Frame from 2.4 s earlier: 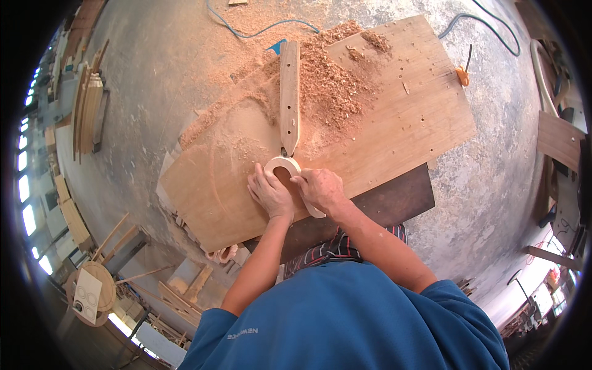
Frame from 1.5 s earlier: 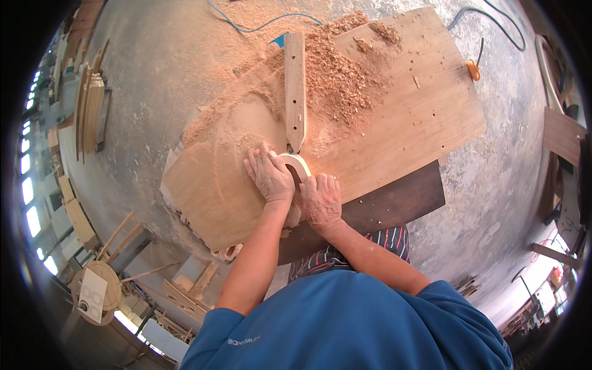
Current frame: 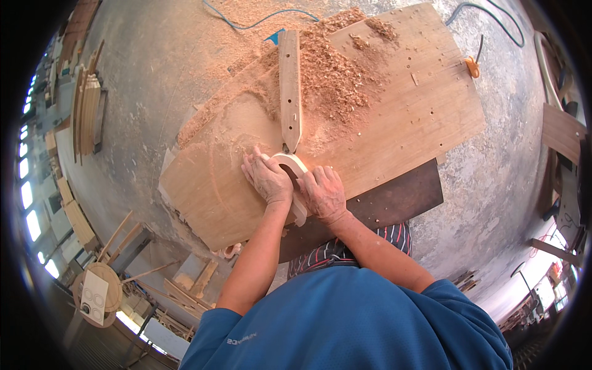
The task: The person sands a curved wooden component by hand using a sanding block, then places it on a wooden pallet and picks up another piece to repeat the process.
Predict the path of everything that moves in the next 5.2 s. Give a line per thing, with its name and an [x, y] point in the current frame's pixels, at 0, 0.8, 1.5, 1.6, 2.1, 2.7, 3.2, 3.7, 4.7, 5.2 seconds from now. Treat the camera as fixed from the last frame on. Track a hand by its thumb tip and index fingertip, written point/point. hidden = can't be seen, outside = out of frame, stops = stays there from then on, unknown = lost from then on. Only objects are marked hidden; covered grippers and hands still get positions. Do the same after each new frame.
left hand: [268, 157]/[254, 145] [266, 158]/[252, 148] [265, 158]/[250, 150] [265, 158]/[251, 150] [263, 158]/[251, 152] [261, 159]/[251, 154] [258, 162]/[248, 157] [258, 163]/[247, 159] [259, 162]/[247, 157] [272, 155]/[256, 146]

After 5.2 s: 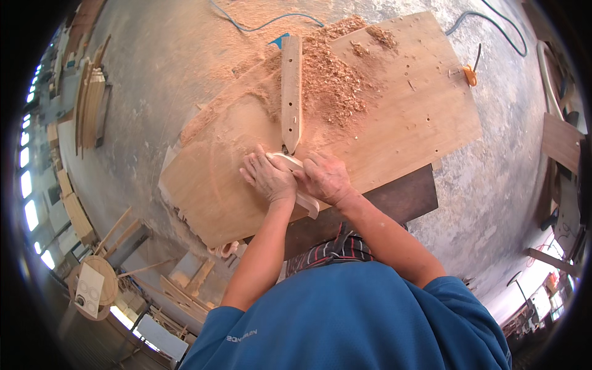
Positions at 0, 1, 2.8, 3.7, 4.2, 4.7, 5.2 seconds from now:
curved U-shaped wooden piece: [293, 164] [297, 167] [293, 162] [289, 163] [286, 162] [284, 160] [282, 159]
left hand: [272, 155]/[257, 146] [269, 155]/[256, 147] [259, 152]/[249, 146] [255, 151]/[246, 146] [253, 150]/[244, 144] [251, 150]/[242, 143] [251, 146]/[242, 139]
right hand: [299, 174]/[310, 171] [329, 183]/[331, 189] [318, 177]/[323, 186] [315, 175]/[320, 187] [315, 177]/[314, 184] [312, 176]/[313, 182] [308, 174]/[313, 185]

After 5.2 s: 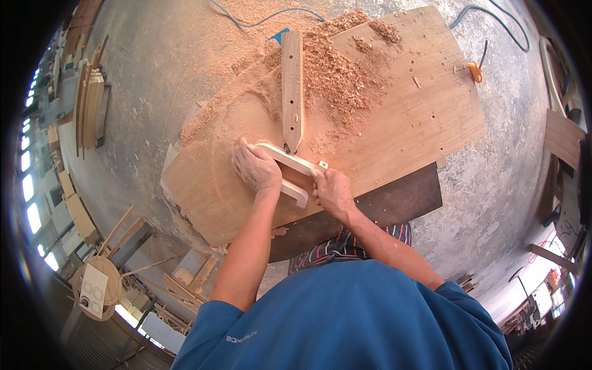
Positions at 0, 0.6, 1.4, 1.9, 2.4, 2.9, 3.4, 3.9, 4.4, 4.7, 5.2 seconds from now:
left hand: [251, 145]/[243, 138] [250, 143]/[241, 135] [249, 137]/[239, 129] [249, 131]/[235, 130] [248, 131]/[236, 130] [249, 128]/[238, 128] [249, 126]/[237, 126] [249, 124]/[237, 125] [248, 119]/[235, 121] [248, 118]/[236, 119] [249, 121]/[231, 118]
right hand: [310, 173]/[315, 184] [308, 172]/[311, 186] [305, 172]/[309, 186] [304, 171]/[308, 186] [302, 171]/[303, 187] [302, 172]/[300, 187] [301, 171]/[298, 186] [298, 171]/[296, 186] [295, 169]/[294, 183] stops

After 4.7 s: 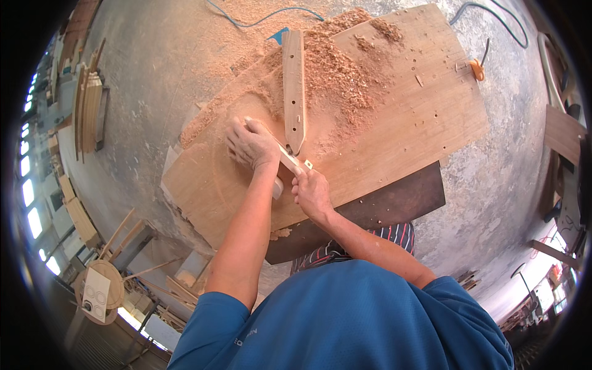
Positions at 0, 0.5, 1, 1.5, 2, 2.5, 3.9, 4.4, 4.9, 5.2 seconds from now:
left hand: [249, 119]/[237, 120] [251, 121]/[232, 119] [257, 120]/[236, 118] [258, 119]/[238, 114] [257, 118]/[236, 115] [254, 116]/[235, 113] [253, 114]/[232, 110] [252, 114]/[231, 110] [255, 111]/[234, 106] [258, 108]/[237, 103]
right hand: [298, 169]/[296, 183] [296, 167]/[294, 183] [296, 167]/[293, 181] [296, 168]/[292, 181] [296, 166]/[292, 181] [295, 166]/[290, 181] [293, 163]/[288, 179] [293, 162]/[288, 179] [291, 161]/[288, 178] [289, 163]/[285, 173]

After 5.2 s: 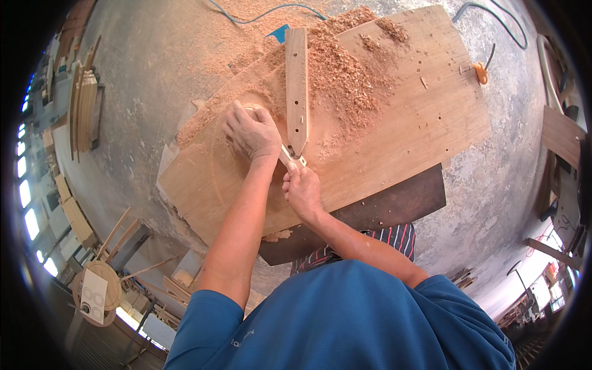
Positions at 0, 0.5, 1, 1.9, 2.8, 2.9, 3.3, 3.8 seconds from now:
left hand: [257, 108]/[236, 102] [259, 107]/[237, 98] [260, 105]/[239, 95] [262, 103]/[240, 91] stops

